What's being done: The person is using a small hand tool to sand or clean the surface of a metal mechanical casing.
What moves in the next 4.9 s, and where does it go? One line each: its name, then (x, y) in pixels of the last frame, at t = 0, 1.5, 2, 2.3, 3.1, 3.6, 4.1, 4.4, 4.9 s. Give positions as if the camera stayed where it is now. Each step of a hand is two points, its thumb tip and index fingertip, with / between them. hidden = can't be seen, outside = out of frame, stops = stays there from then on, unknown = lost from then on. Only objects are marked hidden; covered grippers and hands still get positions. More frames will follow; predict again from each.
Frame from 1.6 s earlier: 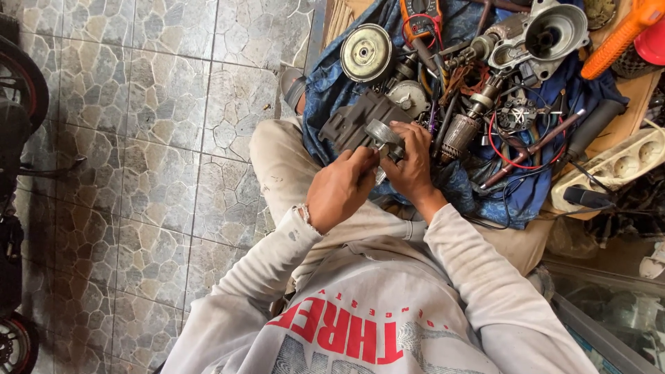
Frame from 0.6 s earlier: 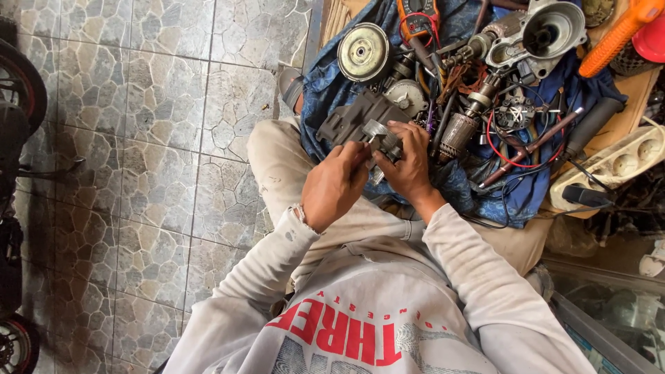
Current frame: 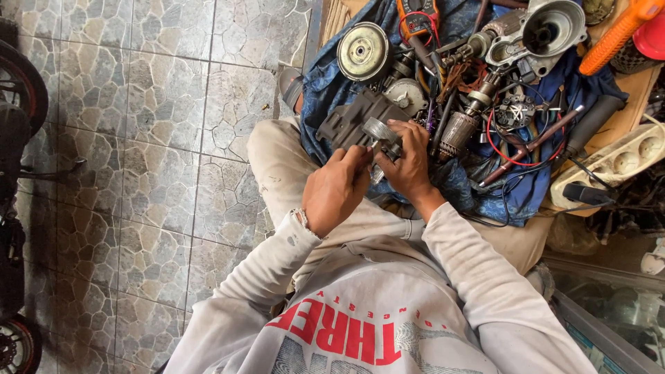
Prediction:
round metal casing: (382, 135) (381, 135) (381, 135) (382, 135) (380, 134) (389, 125) (381, 125) (361, 144) (372, 139)
dark red utility knife: (371, 150) (371, 148) (367, 144) (371, 148) (369, 147) (370, 135) (374, 131) (406, 123) (412, 172)
left hand: (364, 172)/(363, 158) (366, 170)/(365, 152) (362, 167)/(362, 147) (370, 171)/(368, 151) (368, 165)/(367, 147) (383, 151)/(369, 115) (375, 162)/(365, 114) (374, 158)/(361, 115) (362, 152)/(364, 126)
right hand: (373, 148)/(387, 137) (374, 151)/(386, 134) (369, 151)/(388, 133) (374, 150)/(387, 134) (374, 151)/(386, 134) (380, 165)/(381, 148) (361, 141)/(375, 132) (433, 109)/(443, 103) (395, 169)/(406, 140)

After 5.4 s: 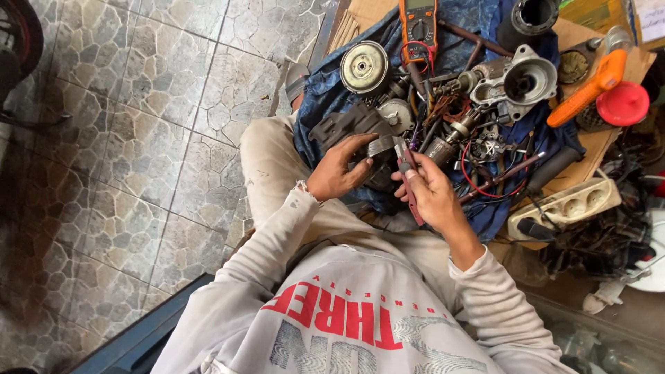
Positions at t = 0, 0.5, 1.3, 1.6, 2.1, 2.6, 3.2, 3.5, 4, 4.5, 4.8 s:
dark red utility knife: (409, 179) (414, 170) (417, 163) (415, 163) (416, 161) (417, 158) (416, 163) (420, 158) stops
left hand: (369, 159)/(376, 134) (379, 164)/(382, 138) (384, 161)/(386, 138) (387, 155)/(385, 132) (384, 158)/(386, 129) (384, 159)/(386, 130) (385, 158)/(387, 128) (385, 157)/(388, 129) (384, 157)/(387, 128) (383, 160)/(387, 131) (381, 162)/(383, 133)
right hand: (410, 173)/(405, 154) (410, 174)/(414, 153) (412, 169)/(413, 151) (409, 166)/(412, 148) (411, 167)/(413, 147) (414, 164)/(416, 144) (412, 169)/(413, 149) (418, 165)/(419, 145) stops

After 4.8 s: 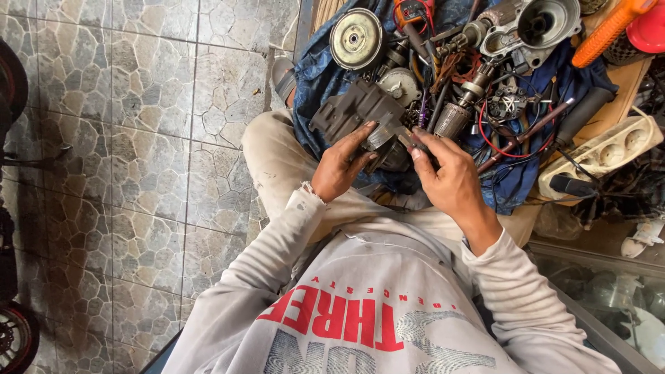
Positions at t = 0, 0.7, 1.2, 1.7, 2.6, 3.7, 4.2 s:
dark red utility knife: (417, 143) (414, 145) (411, 146) (409, 149) (413, 157) (402, 155) (405, 156)
left hand: (375, 154)/(373, 122) (376, 151)/(370, 127) (379, 155)/(368, 135) (377, 154)/(367, 135) (375, 154)/(365, 136) (380, 157)/(377, 128) (379, 157)/(376, 128)
right hand: (415, 153)/(413, 131) (410, 150)/(410, 129) (407, 152)/(407, 130) (407, 156)/(405, 133) (399, 166)/(413, 146) (397, 165)/(392, 143) (401, 164)/(397, 143)

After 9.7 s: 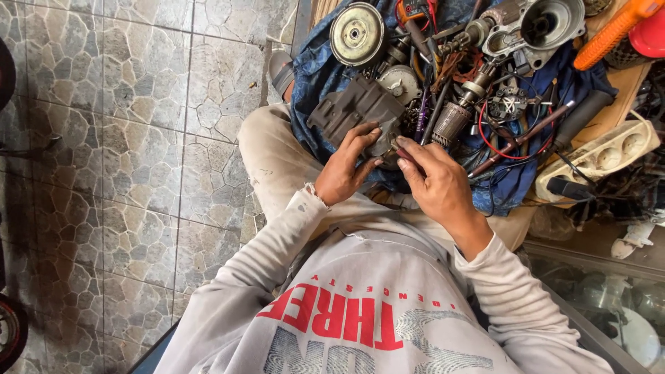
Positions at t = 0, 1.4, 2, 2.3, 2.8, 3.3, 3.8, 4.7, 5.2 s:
dark red utility knife: (404, 155) (411, 147) (416, 146) (418, 142) (418, 142) (418, 142) (416, 141) (413, 144) (408, 138)
right hand: (400, 163)/(396, 141) (402, 144)/(402, 138) (405, 145)/(408, 139) (408, 141)/(412, 136) (409, 142)/(413, 136) (409, 142)/(414, 135) (404, 142)/(413, 135) (402, 144)/(410, 139) (401, 140)/(408, 134)

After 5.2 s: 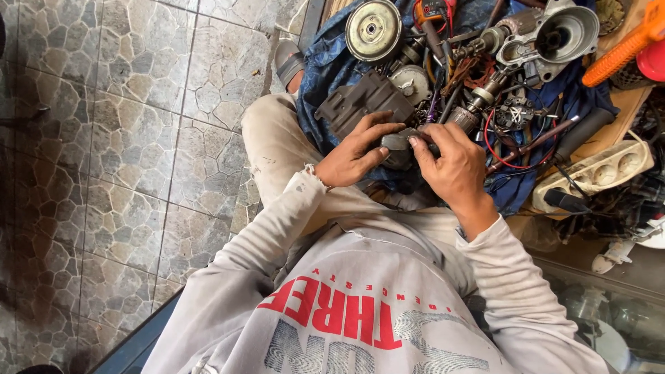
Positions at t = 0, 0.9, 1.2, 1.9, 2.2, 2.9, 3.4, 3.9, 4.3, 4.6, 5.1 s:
left hand: (387, 149)/(402, 124) (399, 157)/(405, 106) (406, 155)/(394, 103) (408, 154)/(392, 102) (401, 145)/(396, 106) (407, 146)/(403, 108) stops
right hand: (413, 139)/(421, 134) (417, 137)/(419, 125) (417, 143)/(418, 130) (413, 145)/(412, 131) (420, 143)/(421, 129) (421, 143)/(421, 130) (423, 144)/(423, 131) (422, 145)/(423, 133) (415, 153)/(417, 140) (419, 150)/(421, 137) (419, 148)/(422, 137)

